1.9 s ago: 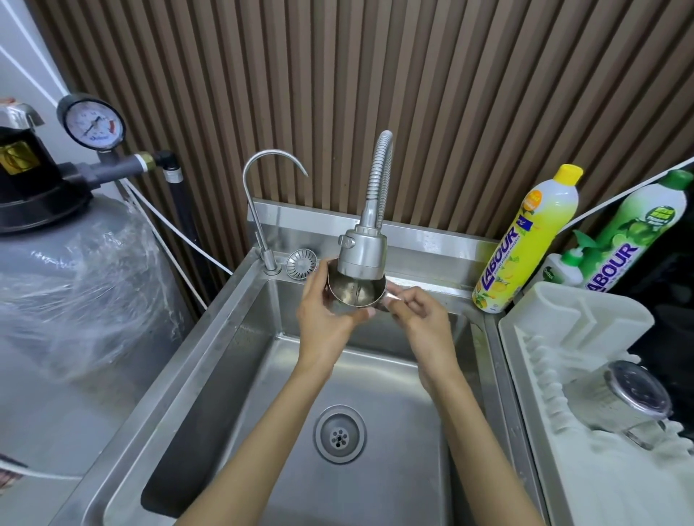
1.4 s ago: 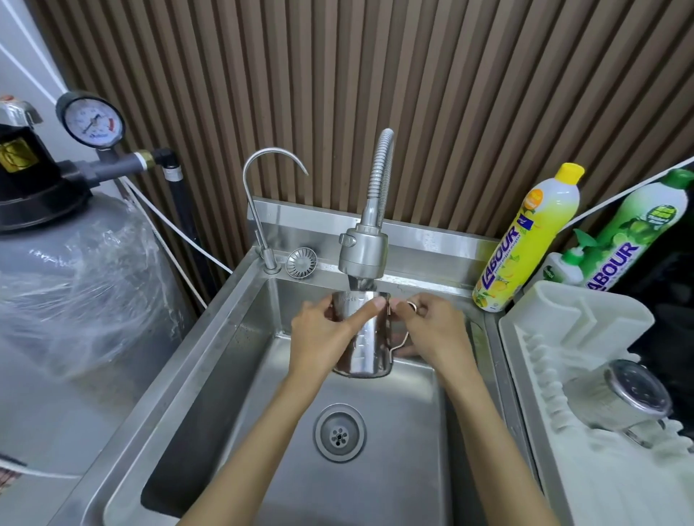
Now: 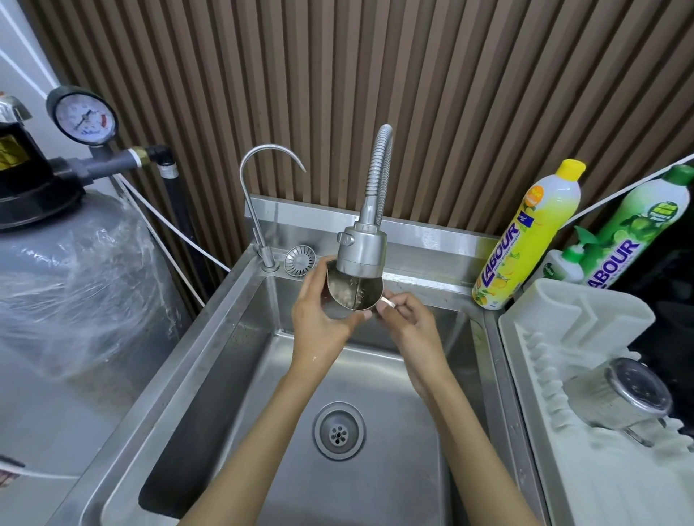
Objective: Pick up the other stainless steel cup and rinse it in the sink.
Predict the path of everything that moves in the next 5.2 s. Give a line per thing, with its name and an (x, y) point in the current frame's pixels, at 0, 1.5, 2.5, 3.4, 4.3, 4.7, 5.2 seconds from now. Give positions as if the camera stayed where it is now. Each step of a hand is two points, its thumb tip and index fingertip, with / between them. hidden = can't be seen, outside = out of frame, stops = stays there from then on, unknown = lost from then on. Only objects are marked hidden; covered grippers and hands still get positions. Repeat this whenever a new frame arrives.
stainless steel cup with handle: (355, 293) (373, 325) (372, 324) (381, 328) (361, 328) (356, 288) (361, 326)
left hand: (379, 314)/(351, 256) (386, 311)/(367, 309) (385, 311)/(365, 301) (387, 316)/(372, 311) (376, 293)/(355, 306) (380, 308)/(351, 260) (376, 299)/(357, 294)
right hand: (374, 304)/(383, 314) (393, 286)/(404, 294) (397, 288)/(405, 306) (399, 289)/(402, 296) (386, 292)/(395, 304) (386, 288)/(392, 291) (387, 293)/(391, 303)

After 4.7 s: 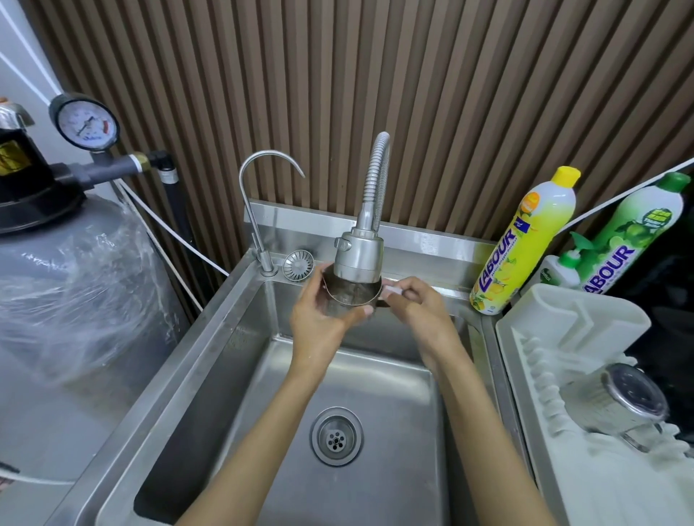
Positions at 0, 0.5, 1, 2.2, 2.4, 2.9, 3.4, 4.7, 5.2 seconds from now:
stainless steel cup with handle: (352, 293) (357, 331) (353, 291) (335, 316) (358, 333) (347, 291) (371, 324) (368, 303) (342, 320)
left hand: (376, 313)/(348, 265) (373, 304)/(354, 299) (375, 314)/(347, 260) (376, 302)/(337, 282) (367, 310)/(355, 307) (373, 308)/(345, 252) (371, 324)/(362, 304) (370, 324)/(358, 280) (372, 305)/(341, 281)
right hand: (383, 293)/(389, 296) (384, 297)/(388, 308) (381, 296)/(389, 303) (367, 303)/(366, 314) (382, 296)/(394, 311) (372, 298)/(381, 305) (385, 292)/(400, 307) (389, 295)/(400, 304) (374, 304)/(381, 315)

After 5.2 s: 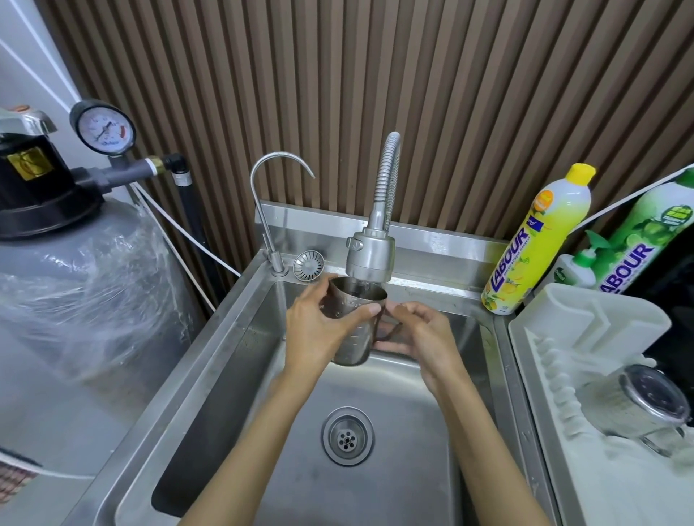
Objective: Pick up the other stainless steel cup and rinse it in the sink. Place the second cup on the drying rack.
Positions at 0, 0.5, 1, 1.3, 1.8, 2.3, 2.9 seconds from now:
stainless steel cup with handle: (354, 320) (368, 326) (355, 316) (369, 316) (517, 348) outside (675, 464)
left hand: (384, 305)/(353, 281) (342, 337)/(354, 339) (361, 292)/(375, 311) (383, 323)/(367, 288) (492, 351)/(505, 303) (681, 447)/(690, 425) (637, 445)/(649, 420)
right hand: (385, 304)/(393, 315) (370, 329)/(362, 321) (365, 345)/(359, 344) (357, 299)/(376, 273) (488, 343)/(538, 319) (655, 449)/outside (635, 455)/outside

